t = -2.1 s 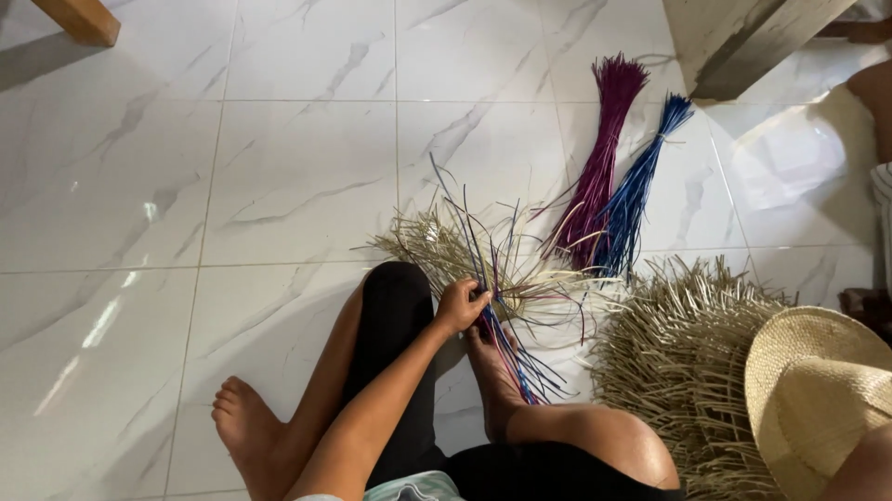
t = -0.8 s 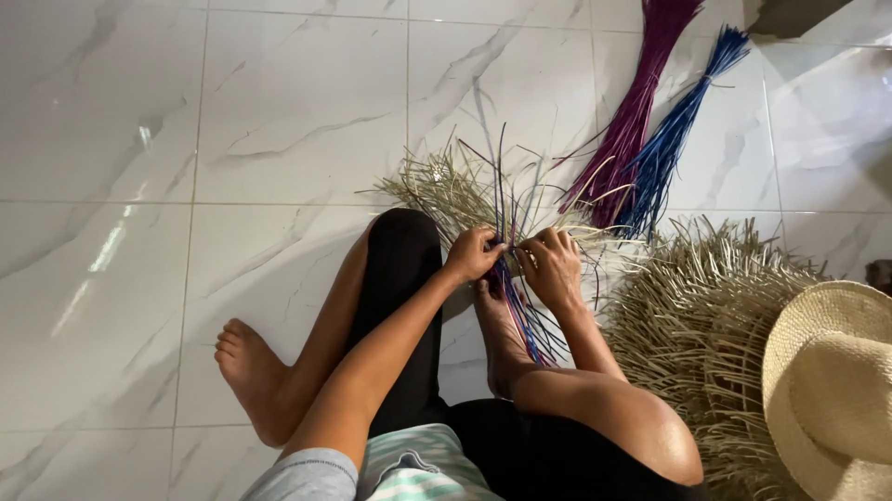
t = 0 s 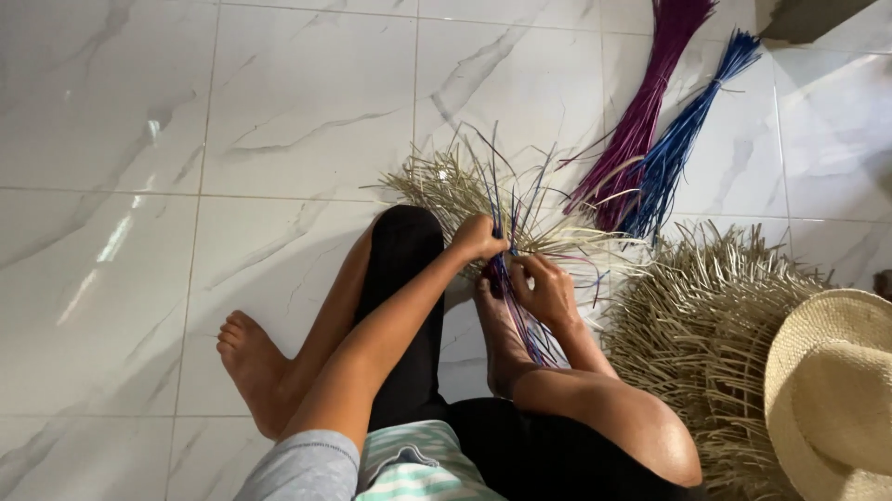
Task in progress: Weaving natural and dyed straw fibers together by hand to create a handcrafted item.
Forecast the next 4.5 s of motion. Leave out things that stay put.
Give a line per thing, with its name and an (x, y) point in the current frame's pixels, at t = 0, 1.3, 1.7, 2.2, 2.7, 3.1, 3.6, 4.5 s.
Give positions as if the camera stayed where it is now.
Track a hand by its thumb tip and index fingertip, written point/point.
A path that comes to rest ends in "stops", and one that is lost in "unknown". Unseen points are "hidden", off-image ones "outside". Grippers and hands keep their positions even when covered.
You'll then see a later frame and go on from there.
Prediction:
left hand: (502, 244)/(489, 247) (510, 240)/(494, 241) (511, 238)/(492, 237) (509, 225)/(505, 227) (505, 223)/(502, 230) (498, 228)/(498, 234) (494, 244)/(490, 242) (498, 238)/(494, 236)
right hand: (512, 269)/(509, 263) (530, 241)/(534, 238) (517, 246)/(519, 265) (514, 246)/(516, 265) (518, 243)/(526, 237) (516, 245)/(524, 246) (514, 243)/(524, 246) (502, 234)/(510, 231)

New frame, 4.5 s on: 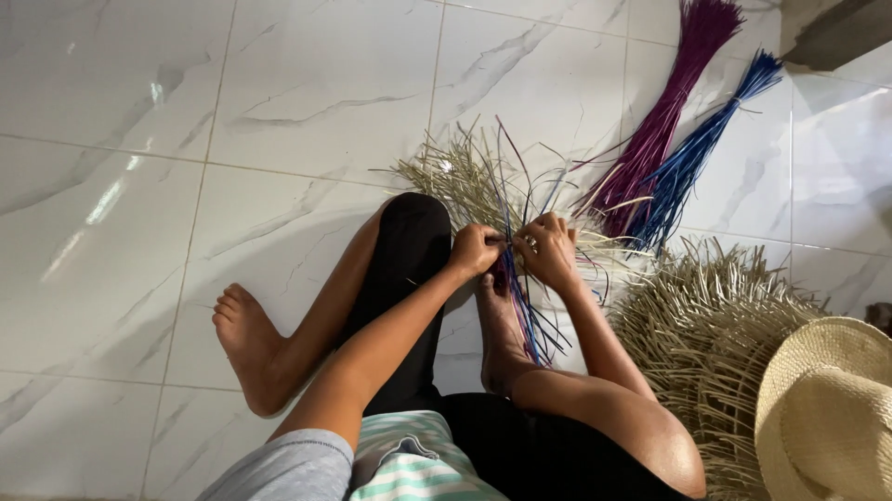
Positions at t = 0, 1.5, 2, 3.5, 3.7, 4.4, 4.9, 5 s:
right hand: (513, 241)/(521, 239) (511, 240)/(519, 236) (517, 253)/(512, 250) (516, 232)/(526, 225) (517, 242)/(525, 240) (524, 263)/(526, 268) (538, 230)/(534, 229) (545, 221)/(537, 216)

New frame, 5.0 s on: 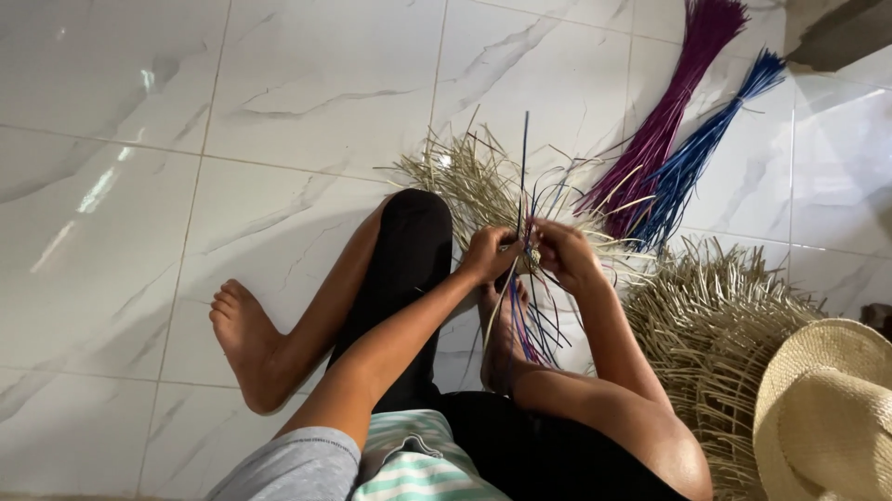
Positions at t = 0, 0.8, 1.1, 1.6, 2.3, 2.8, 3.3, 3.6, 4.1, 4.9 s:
left hand: (521, 246)/(515, 246) (520, 249)/(514, 250) (520, 248)/(508, 247) (522, 260)/(505, 256) (503, 248)/(506, 243) (503, 250)/(500, 245) (502, 246)/(498, 243) (524, 250)/(509, 248) (522, 252)/(509, 260) (521, 245)/(503, 226)
right hand: (546, 222)/(538, 217) (504, 276)/(528, 282) (496, 292)/(519, 293) (505, 300)/(517, 294) (571, 256)/(578, 237) (505, 253)/(517, 248) (504, 251)/(517, 250) (526, 251)/(544, 252) (495, 284)/(508, 287) (648, 251)/(642, 236)

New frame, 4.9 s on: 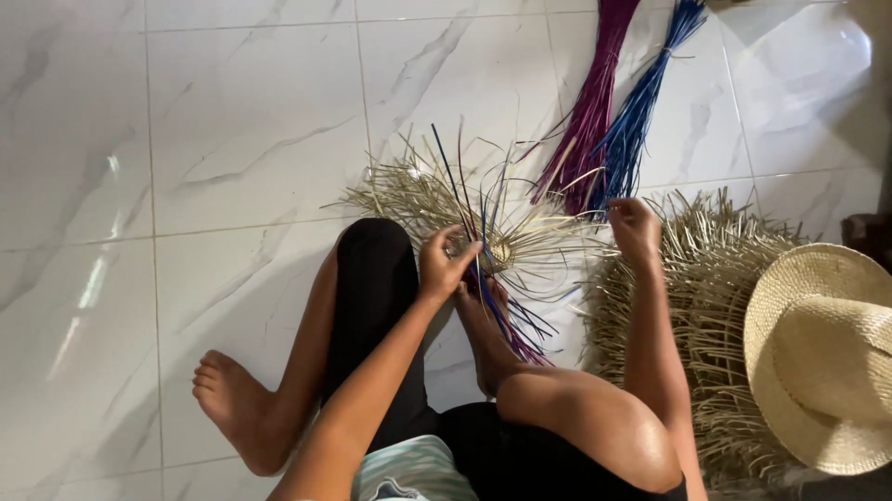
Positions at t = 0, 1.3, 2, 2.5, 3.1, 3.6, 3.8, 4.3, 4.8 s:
single magenta straw strand: hidden (511, 285) (503, 250) (506, 229) (512, 189) (484, 206) (512, 87) (533, 254) (524, 299)
left hand: (479, 248)/(458, 232) (507, 294)/(509, 292) (428, 277)/(432, 276) (240, 217)/(246, 208) (481, 271)/(480, 273) (326, 231)/(329, 219) (429, 234)/(435, 228) (525, 264)/(527, 258) (420, 278)/(423, 275)
right hand: (611, 221)/(603, 207) (517, 288)/(517, 282) (570, 234)/(571, 234) (691, 209)/(684, 223) (501, 264)/(501, 260) (635, 206)/(637, 210) (625, 221)/(617, 214) (536, 249)/(539, 254) (654, 304)/(653, 324)

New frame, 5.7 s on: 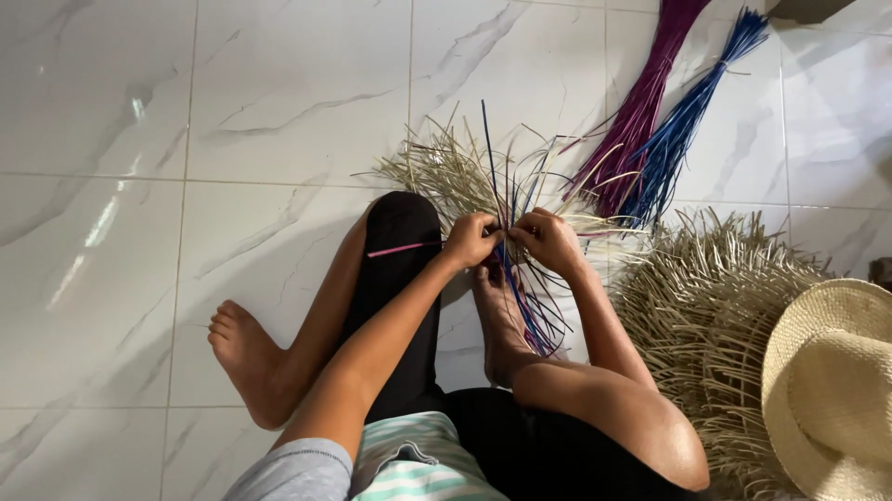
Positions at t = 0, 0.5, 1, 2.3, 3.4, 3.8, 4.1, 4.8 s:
left hand: (505, 236)/(498, 234) (504, 235)/(499, 233) (502, 233)/(501, 234) (506, 237)/(498, 241) (508, 226)/(493, 230) (509, 228)/(497, 229) (511, 229)/(499, 228) (491, 215)/(493, 220)
right hand: (512, 233)/(517, 233) (509, 238)/(519, 244) (510, 253)/(511, 252) (506, 276)/(509, 269) (506, 249)/(511, 247) (515, 242)/(517, 240) (517, 234)/(521, 242) (516, 231)/(520, 238)

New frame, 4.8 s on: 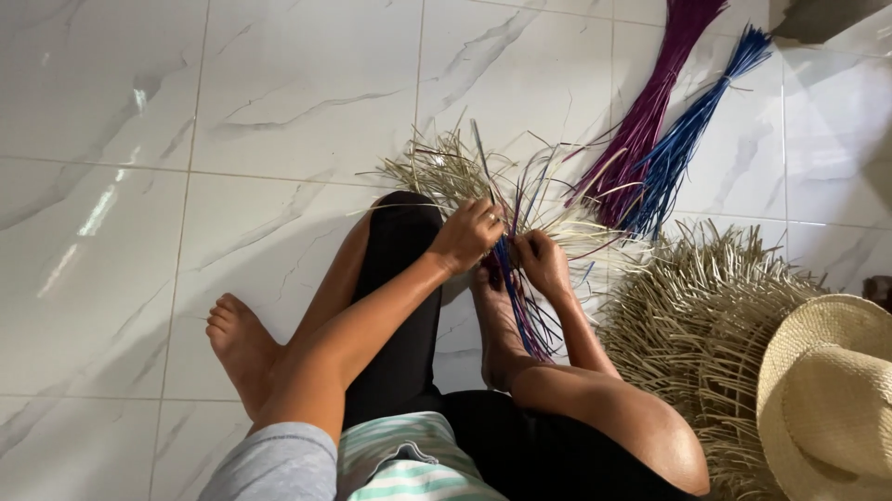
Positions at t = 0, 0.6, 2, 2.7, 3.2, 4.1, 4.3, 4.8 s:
left hand: (492, 223)/(494, 229) (491, 242)/(488, 242) (497, 236)/(501, 231) (500, 235)/(501, 233) stops
right hand: (516, 240)/(519, 247) (503, 238)/(511, 237) (501, 229)/(507, 226) (510, 236)/(508, 237) (505, 219)/(513, 210) (516, 247)/(515, 242) (513, 250)/(516, 253) (532, 198)/(526, 190)

